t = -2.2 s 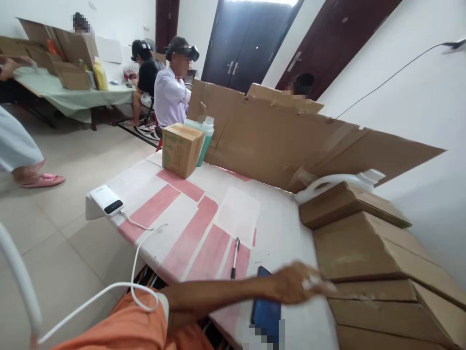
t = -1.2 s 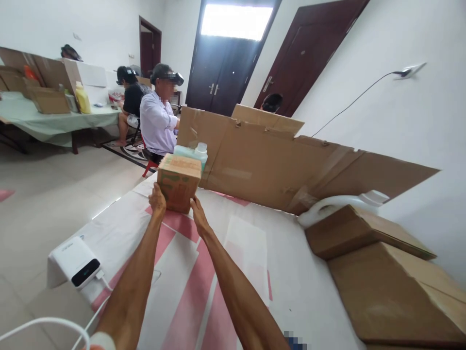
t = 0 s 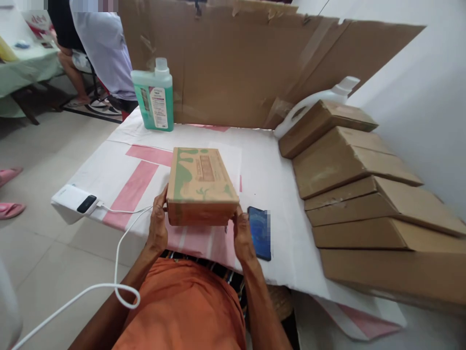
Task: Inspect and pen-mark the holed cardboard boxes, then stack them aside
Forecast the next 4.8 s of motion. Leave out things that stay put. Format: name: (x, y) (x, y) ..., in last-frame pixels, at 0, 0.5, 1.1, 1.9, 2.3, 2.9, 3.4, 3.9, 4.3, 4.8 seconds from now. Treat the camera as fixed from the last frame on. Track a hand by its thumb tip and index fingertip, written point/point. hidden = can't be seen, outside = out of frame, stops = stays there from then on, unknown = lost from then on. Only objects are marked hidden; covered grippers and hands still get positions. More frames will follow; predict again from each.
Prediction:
coconut-print cardboard box: (202, 185) (209, 175) (199, 173) (187, 258) (186, 251) (189, 273) (188, 273) (191, 262) (197, 260) (208, 259)
pen: (226, 228) (226, 228) (226, 228) (226, 228) (226, 228) (226, 228) (226, 228) (228, 213) (229, 207) (309, 215)
left hand: (154, 205)/(171, 186) (193, 229)/(179, 188) (188, 196)/(168, 168) (166, 235)/(165, 223) (178, 197)/(183, 187) (185, 216)/(188, 196) (180, 206)/(185, 197) (172, 198)/(175, 194) (176, 197)/(178, 193) (191, 216)/(194, 193)
right hand: (244, 210)/(225, 193) (276, 181)/(251, 168) (238, 172)/(214, 179) (226, 242)/(213, 255) (225, 229)/(225, 241) (197, 203)/(197, 206) (189, 203)/(190, 206) (213, 185)/(210, 180) (231, 216)/(234, 219) (261, 206)/(260, 209)

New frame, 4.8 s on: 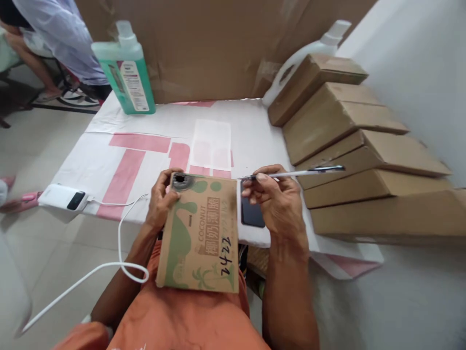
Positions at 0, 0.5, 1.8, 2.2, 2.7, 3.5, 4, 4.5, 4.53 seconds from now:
coconut-print cardboard box: (199, 233) (195, 249) (198, 237) (199, 236) (199, 236) (192, 253) (189, 256) stops
pen: (293, 174) (210, 197) (233, 151) (227, 165) stops
smartphone: (251, 209) (251, 209) (251, 209) (248, 204) (246, 197) (177, 221) (174, 223) (180, 226) (179, 226)
left hand: (180, 196)/(181, 174) (186, 206)/(185, 180) (172, 197)/(169, 177) (173, 194)/(170, 175) (173, 195)/(170, 176) (175, 191)/(175, 176) stops
right hand: (247, 175)/(247, 178) (197, 187)/(197, 187) (224, 170)/(229, 167) (233, 181)/(241, 178) (238, 203)/(244, 203) (217, 199)/(171, 220) (209, 204)/(175, 219) (206, 210)/(185, 214) (206, 210)/(183, 214)

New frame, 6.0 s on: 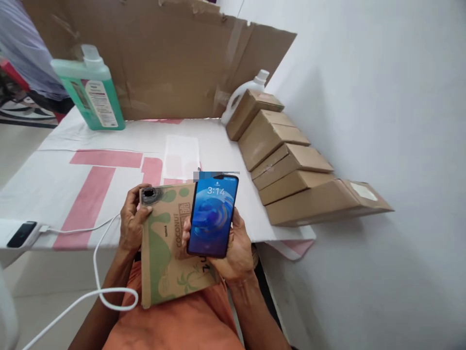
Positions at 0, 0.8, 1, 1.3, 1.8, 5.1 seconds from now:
coconut-print cardboard box: (173, 245) (180, 244) (179, 241) (178, 231) (165, 226) (75, 117)
narrow plain cardboard box: (326, 203) (326, 203) (326, 203) (326, 203) (326, 203) (235, 176)
smartphone: (213, 215) (245, 204) (238, 207) (234, 209) (230, 212) (230, 212)
left hand: (151, 206)/(148, 187) (153, 203)/(147, 184) (151, 200)/(143, 182) (138, 216)/(143, 201) (128, 228)/(145, 208) (219, 219)/(196, 183)
right hand: (230, 202)/(189, 214) (255, 191)/(240, 202) (245, 194)/(240, 209) (239, 206)/(241, 211) (206, 245)/(207, 225) (228, 194)/(212, 179)

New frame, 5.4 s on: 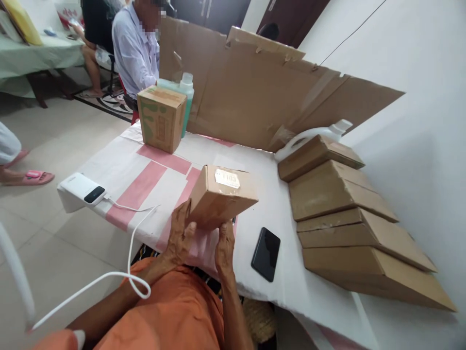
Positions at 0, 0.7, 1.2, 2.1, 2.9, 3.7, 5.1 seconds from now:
narrow plain cardboard box: (221, 196) (204, 198) (211, 215) (217, 244) (205, 255) (202, 251) (212, 262)
pen: hidden (246, 206) (246, 206) (246, 206) (246, 206) (246, 206) (269, 235)
left hand: (192, 211)/(189, 202) (186, 212)/(182, 200) (216, 243)/(222, 220) (211, 197)/(206, 212) (210, 201)/(212, 200) (202, 202)/(203, 201) (219, 234)/(221, 204)
right hand: (225, 222)/(216, 213) (221, 218)/(214, 222) (251, 224)/(224, 217) (242, 215)/(242, 212) (214, 203)/(212, 202) (239, 215)/(239, 220) (230, 222)/(230, 222)

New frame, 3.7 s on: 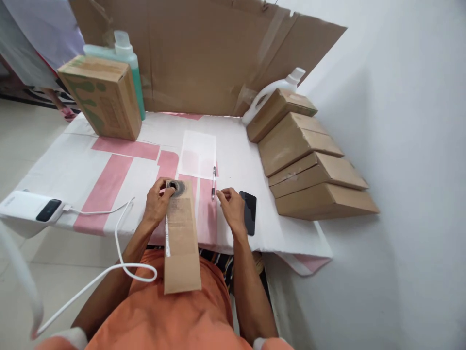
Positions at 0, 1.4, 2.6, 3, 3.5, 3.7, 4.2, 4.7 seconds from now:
narrow plain cardboard box: (181, 236) (189, 247) (185, 238) (187, 240) (188, 242) (190, 248) (180, 252) (180, 253)
pen: (214, 183) (227, 208) (212, 188) (214, 196) (214, 196) (214, 196) hidden hidden
smartphone: (248, 212) (248, 212) (248, 212) (245, 211) (260, 209) (245, 209) (188, 213) (186, 218)
left hand: (173, 188)/(175, 187) (194, 215)/(190, 185) (185, 203)/(177, 179) (188, 203)/(181, 179) (191, 207)/(184, 180) (195, 210)/(189, 181) (182, 209)/(177, 181) (183, 209)/(175, 180)
right hand: (214, 190)/(216, 194) (199, 202)/(200, 202) (212, 200)/(213, 199) (236, 214)/(252, 215) (250, 209)/(247, 203) (244, 211)/(227, 206) (210, 200)/(179, 207) (210, 205)/(180, 211)

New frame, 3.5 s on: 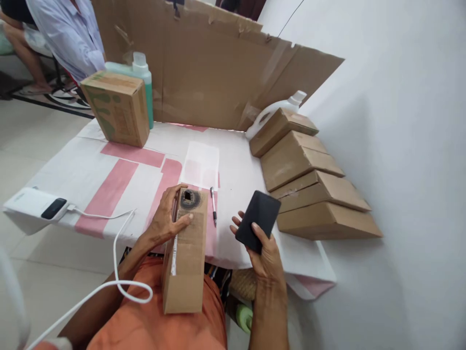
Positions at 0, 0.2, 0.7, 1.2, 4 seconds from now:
narrow plain cardboard box: (186, 250) (187, 256) (176, 260) (176, 261) (181, 251)
smartphone: (258, 222) (242, 221) (185, 219) (182, 225) (223, 224)
left hand: (191, 215)/(186, 188) (194, 218)/(191, 189) (182, 216)/(178, 188) (183, 216)/(177, 188) (182, 210)/(175, 186)
right hand: (248, 221)/(247, 215) (241, 223)/(226, 217) (209, 209)/(179, 214) (209, 214)/(180, 218) (230, 212)/(209, 211)

